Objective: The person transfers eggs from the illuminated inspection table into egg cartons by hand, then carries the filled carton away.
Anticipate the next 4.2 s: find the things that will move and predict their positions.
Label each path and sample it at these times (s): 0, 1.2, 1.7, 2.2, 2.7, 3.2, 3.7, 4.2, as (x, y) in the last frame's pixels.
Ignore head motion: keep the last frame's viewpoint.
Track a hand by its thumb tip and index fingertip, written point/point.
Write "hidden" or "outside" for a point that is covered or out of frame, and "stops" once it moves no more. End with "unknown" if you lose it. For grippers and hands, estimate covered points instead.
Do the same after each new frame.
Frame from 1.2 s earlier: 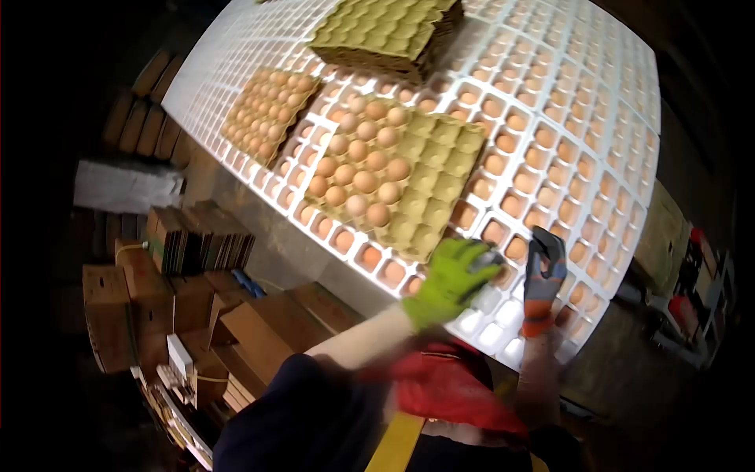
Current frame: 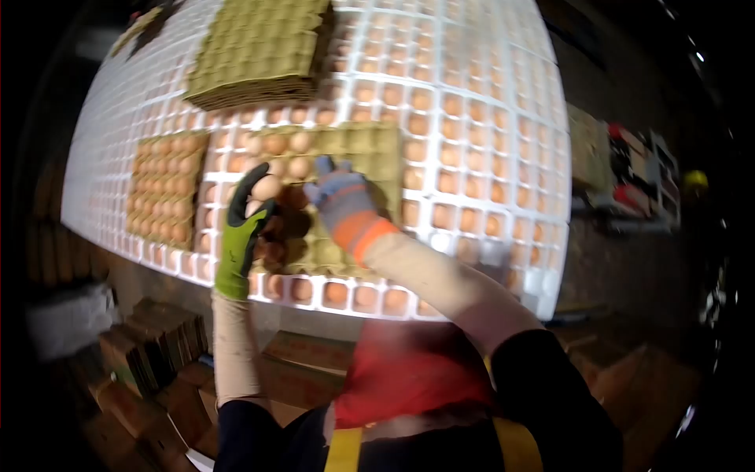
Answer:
pale brown egg: hidden hidden hidden (344, 285) (237, 290) (124, 219) hidden hidden
handful of brown eggs: (314, 185) (476, 278) hidden hidden hidden hidden hidden hidden
left hand: (272, 208)/(266, 175) (455, 290)/(460, 270) (383, 309)/(376, 291) (241, 298)/(231, 280) (240, 283)/(227, 267) (126, 214)/(121, 210) (131, 181)/(138, 183) (119, 192)/(126, 188)
right hand: (327, 202)/(323, 179) (478, 273)/(479, 264) (406, 268)/(400, 251) (350, 301)/(353, 266) (483, 302)/(489, 287) (204, 225)/(205, 213) (175, 183)/(200, 182) (167, 201)/(200, 189)

